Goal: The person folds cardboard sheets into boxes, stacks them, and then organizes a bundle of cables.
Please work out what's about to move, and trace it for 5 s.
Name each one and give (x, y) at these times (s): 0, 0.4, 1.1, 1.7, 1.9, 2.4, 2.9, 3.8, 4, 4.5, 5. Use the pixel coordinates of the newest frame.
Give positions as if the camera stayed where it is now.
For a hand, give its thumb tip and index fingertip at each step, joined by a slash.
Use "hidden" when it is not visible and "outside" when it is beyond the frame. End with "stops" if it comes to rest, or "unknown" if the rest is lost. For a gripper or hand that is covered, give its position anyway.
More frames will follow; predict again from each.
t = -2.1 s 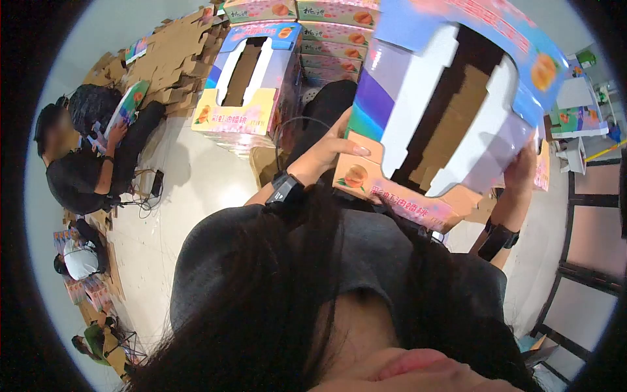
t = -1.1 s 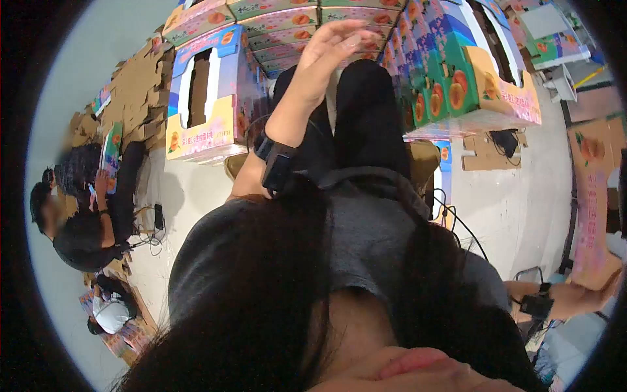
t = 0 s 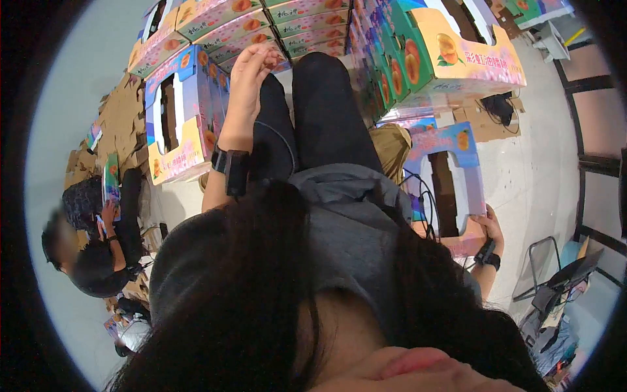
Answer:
colorful peach carton: (446, 188) (432, 171) (440, 168) (435, 152) (427, 150) (418, 142) (424, 150) stops
left hand: (260, 50)/(269, 48) (258, 52)/(268, 53) (265, 57)/(272, 58) (255, 53)/(260, 56) (248, 56)/(252, 59) (233, 64)/(237, 66) (233, 63)/(237, 66) (227, 53)/(232, 56) (214, 58)/(219, 61) (180, 78)/(185, 78) (149, 128)/(154, 125)
right hand: (475, 217)/(480, 203) (453, 196)/(457, 187) (444, 191)/(466, 175) (440, 185)/(461, 167) (437, 184)/(458, 166) (435, 183)/(453, 168) (468, 192)/(476, 200) (455, 222)/(444, 224) (458, 221)/(447, 224) (441, 172)/(440, 180) (417, 191)/(413, 198)

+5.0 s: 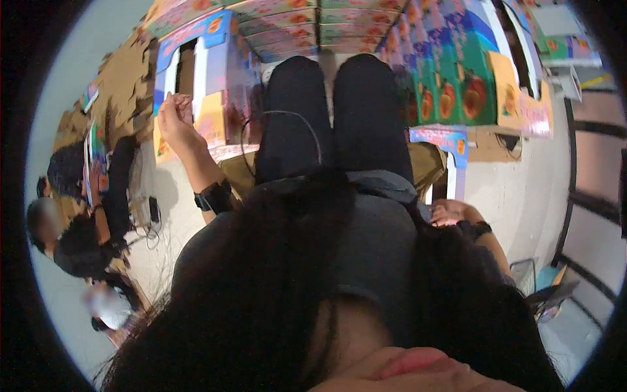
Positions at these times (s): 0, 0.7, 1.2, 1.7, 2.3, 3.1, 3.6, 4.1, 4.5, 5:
colorful peach carton: outside outside outside outside outside outside outside (196, 1) (207, 7) (226, 21)
left hand: (168, 99)/(174, 96) (163, 140)/(166, 138) (153, 149)/(155, 147) (220, 118)/(194, 94) (238, 124)/(211, 93) (240, 123)/(211, 94) (227, 100)/(199, 79) (186, 82)/(188, 64) (202, 90)/(190, 78) (192, 127)/(186, 95)
right hand: (432, 205)/(426, 211) (464, 198)/(455, 195) (318, 137)/(332, 121) (275, 90)/(274, 66) outside outside outside (251, 82)/(205, 82) (262, 117)/(216, 80) (330, 40)/outside

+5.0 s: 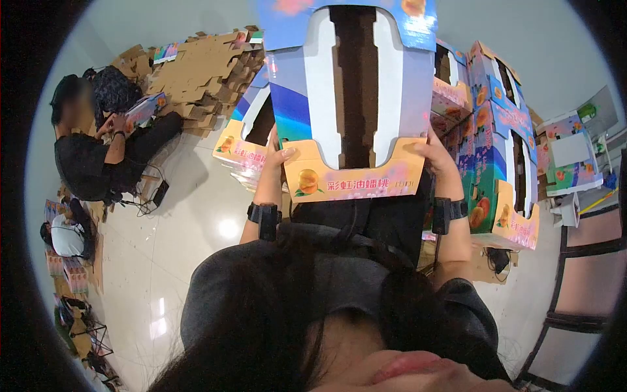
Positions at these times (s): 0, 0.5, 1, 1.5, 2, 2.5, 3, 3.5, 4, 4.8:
colorful peach carton: (353, 93) (364, 112) (388, 125) (384, 130) (335, 108) (507, 184) (535, 342) (454, 323) (452, 320) (438, 299)
left hand: (291, 149)/(288, 123) (300, 166)/(291, 124) (297, 164)/(288, 96) (325, 117)/(312, 65) (225, 91)/(246, 71) (424, 180)/(440, 129) (433, 242)/(452, 235) (441, 256)/(450, 254) (414, 296)/(423, 287) (410, 301)/(412, 299)
right hand: (410, 144)/(412, 110) (441, 140)/(431, 108) (460, 136)/(457, 101) (451, 144)/(457, 104) (490, 190)/(461, 146) (580, 270)/(590, 256) outside (455, 372)/(456, 365) (451, 367)/(451, 360) (445, 347)/(445, 339)

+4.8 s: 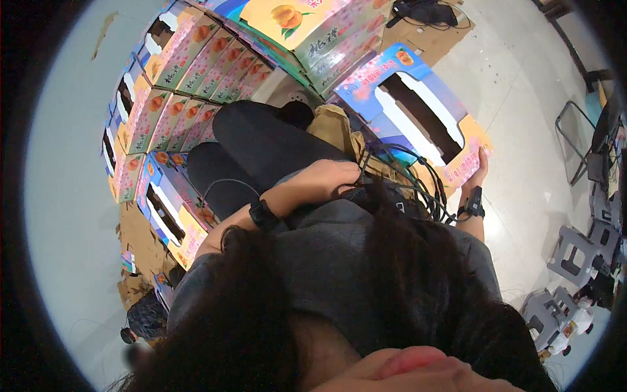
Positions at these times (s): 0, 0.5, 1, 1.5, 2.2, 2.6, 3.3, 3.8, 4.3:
colorful peach carton: (419, 118) (407, 119) (405, 118) (389, 115) stops
bundle of black cables: (411, 178) (408, 176) (408, 176) (396, 162) (380, 160) (388, 156) (403, 166) (407, 170) (412, 211)
left hand: (353, 189)/(354, 183) (352, 188)/(354, 181) (357, 181)/(357, 175) (354, 141)/(350, 134) (336, 146)/(337, 134) (343, 134)/(338, 127) (341, 150)/(348, 137) (328, 136)/(343, 129) (326, 186)/(351, 169)
right hand: (483, 149)/(475, 140) (471, 147)/(463, 139) (467, 144)/(468, 148) (386, 142)/(384, 133) (370, 161)/(362, 153) (376, 152)/(377, 162) (421, 187)/(418, 200) (408, 203)/(403, 210) (392, 247)/(397, 252)

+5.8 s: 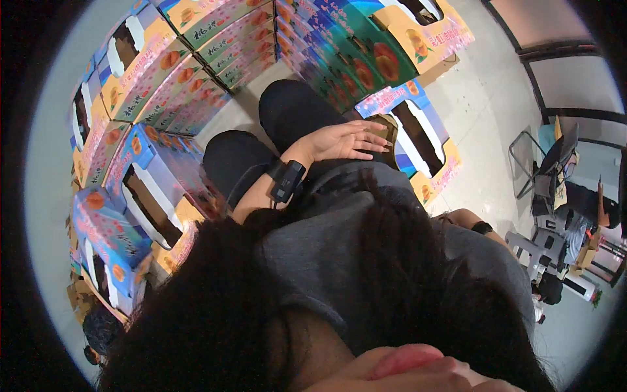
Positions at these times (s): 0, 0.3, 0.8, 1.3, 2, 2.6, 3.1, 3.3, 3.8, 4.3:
colorful peach carton: (108, 250) (108, 250) (108, 250) (144, 251) (142, 243) (135, 269) (151, 319) (165, 329) (248, 332) (265, 288)
left hand: (364, 124)/(384, 129) (358, 127)/(376, 131) (276, 192)/(282, 168) (132, 300)/(133, 313) (156, 280)/(169, 292) (161, 303)/(168, 327) outside/(179, 369) (220, 379)/(210, 365) (298, 359)/(291, 349) (299, 315)/(301, 306)
right hand: (423, 221)/(432, 233) (421, 213)/(431, 216) (421, 169)/(429, 168) (234, 203)/(230, 179) (180, 233)/(185, 182) (181, 225)/(171, 198) (156, 234)/(137, 215) (171, 291)/(137, 264) (239, 327)/(208, 320) (215, 252)/(211, 246)

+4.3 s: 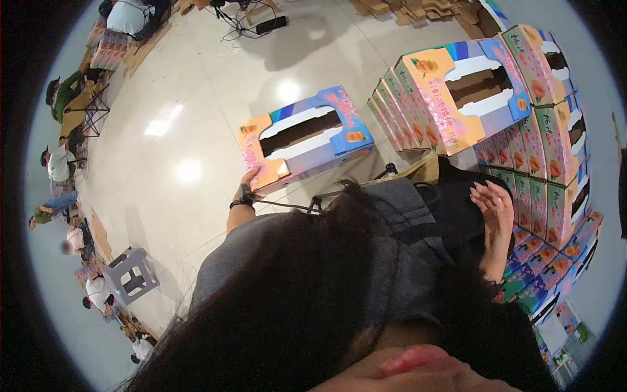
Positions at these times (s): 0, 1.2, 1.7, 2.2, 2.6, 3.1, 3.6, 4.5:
colorful peach carton: (304, 135) (341, 143) (340, 148) (340, 150) (340, 150) (339, 147) (342, 144) (435, 150)
left hand: (256, 167)/(265, 170) (348, 164)/(340, 146) (366, 162)/(355, 149) (371, 157)/(363, 148) (372, 155)/(369, 145) (373, 146)/(369, 143) (376, 144)/(375, 141) (486, 131)/(498, 108)
right hand: (497, 198)/(487, 182) (489, 207)/(477, 194) (487, 201)/(475, 191) (485, 202)/(476, 190) (487, 201)/(477, 191) (488, 201)/(477, 190) (489, 202)/(476, 191) (501, 230)/(498, 225)

